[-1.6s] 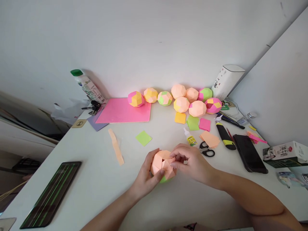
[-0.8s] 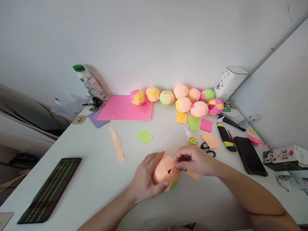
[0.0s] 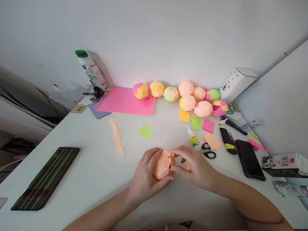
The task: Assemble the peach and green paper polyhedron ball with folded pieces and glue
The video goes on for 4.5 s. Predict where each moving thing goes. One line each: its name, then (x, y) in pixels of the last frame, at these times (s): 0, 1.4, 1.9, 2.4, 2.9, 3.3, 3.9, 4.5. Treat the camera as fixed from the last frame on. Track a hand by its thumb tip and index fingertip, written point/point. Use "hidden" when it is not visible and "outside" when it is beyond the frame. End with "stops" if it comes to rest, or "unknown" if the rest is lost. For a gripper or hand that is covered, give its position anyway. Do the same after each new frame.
left hand: (172, 174)/(165, 150) (164, 169)/(169, 151) (161, 163)/(166, 149) (161, 162)/(166, 150) (161, 163)/(166, 149) (161, 163)/(167, 149) (161, 168)/(174, 158) (171, 177)/(162, 151)
right hand: (172, 167)/(169, 155) (175, 163)/(174, 164) (174, 167)/(173, 166) (175, 163)/(176, 166) (176, 164)/(176, 169) (176, 167)/(176, 168) (174, 171)/(177, 175) (170, 170)/(173, 173)

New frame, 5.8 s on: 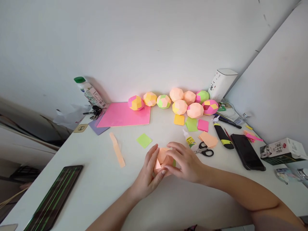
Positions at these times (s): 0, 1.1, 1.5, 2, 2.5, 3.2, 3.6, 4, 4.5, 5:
left hand: (163, 168)/(160, 148) (163, 171)/(159, 151) (166, 173)/(163, 155) (169, 174)/(161, 152) (171, 176)/(160, 151) (169, 178)/(161, 152) (167, 176)/(163, 157) (170, 175)/(163, 164) (162, 169)/(165, 162) (160, 168)/(165, 163)
right hand: (166, 165)/(166, 157) (167, 168)/(170, 173) (164, 170)/(169, 177) (166, 170)/(171, 177) (165, 171)/(174, 178) (162, 175)/(168, 175) (167, 168)/(169, 171) (168, 165)/(167, 166) (169, 162)/(170, 164) (167, 160)/(166, 162)

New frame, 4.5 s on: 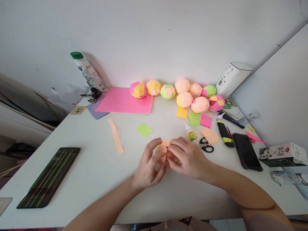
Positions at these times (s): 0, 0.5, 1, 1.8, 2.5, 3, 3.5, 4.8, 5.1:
left hand: (163, 160)/(166, 154) (160, 159)/(167, 155) (159, 158)/(166, 155) (157, 159)/(164, 156) (155, 156)/(163, 154) (155, 155)/(161, 153) (154, 157)/(161, 157) (158, 157)/(166, 148) (160, 159)/(169, 149)
right hand: (170, 154)/(171, 157) (169, 152)/(167, 154) (168, 154)/(165, 153) (167, 154)/(166, 156) (166, 152)/(168, 158) (167, 151)/(168, 159) (166, 151)/(167, 159) (170, 149)/(169, 144) (170, 152)/(169, 142)

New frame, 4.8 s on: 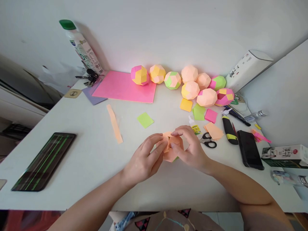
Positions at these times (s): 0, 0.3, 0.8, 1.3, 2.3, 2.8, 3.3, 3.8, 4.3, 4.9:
peach and green paper polyhedron ball: (170, 147) (171, 150) (172, 151) (173, 151) (171, 157) (171, 157) (170, 156) (169, 152) (164, 146) (165, 148)
left hand: (160, 150)/(170, 141) (162, 152)/(173, 143) (160, 152)/(173, 144) (162, 154)/(175, 146) (159, 157)/(168, 152) (160, 159)/(167, 153) (171, 166)/(165, 134) (169, 160)/(165, 135) (169, 154)/(158, 133) (170, 159)/(164, 135)
right hand: (174, 143)/(173, 137) (173, 146)/(172, 135) (174, 149)/(173, 137) (172, 150)/(171, 138) (172, 159)/(168, 146) (173, 161)/(167, 148) (174, 158)/(168, 141) (177, 144)/(177, 141) (170, 151)/(174, 155) (167, 152)/(176, 153)

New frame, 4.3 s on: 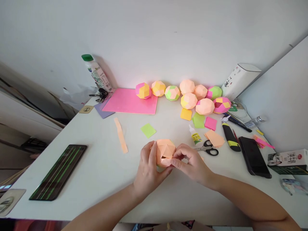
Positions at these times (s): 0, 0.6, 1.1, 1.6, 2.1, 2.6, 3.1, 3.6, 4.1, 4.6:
left hand: (170, 162)/(159, 142) (172, 167)/(165, 144) (168, 165)/(169, 154) (169, 164)/(168, 159) (170, 165)/(167, 148) (168, 163)/(168, 149) (168, 162)/(168, 152) (170, 164)/(168, 156) (168, 162)/(168, 157) (168, 163)/(168, 159)

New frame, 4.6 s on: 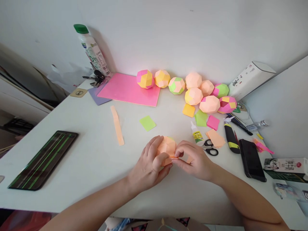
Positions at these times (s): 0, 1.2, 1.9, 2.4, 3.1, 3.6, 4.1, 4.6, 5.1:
left hand: (168, 160)/(170, 157) (163, 159)/(171, 164) (163, 160)/(172, 163) (164, 157)/(172, 159) (165, 156)/(171, 157) (164, 155)/(168, 155) (162, 154)/(165, 156) (163, 154)/(165, 153) (163, 157)/(168, 158)

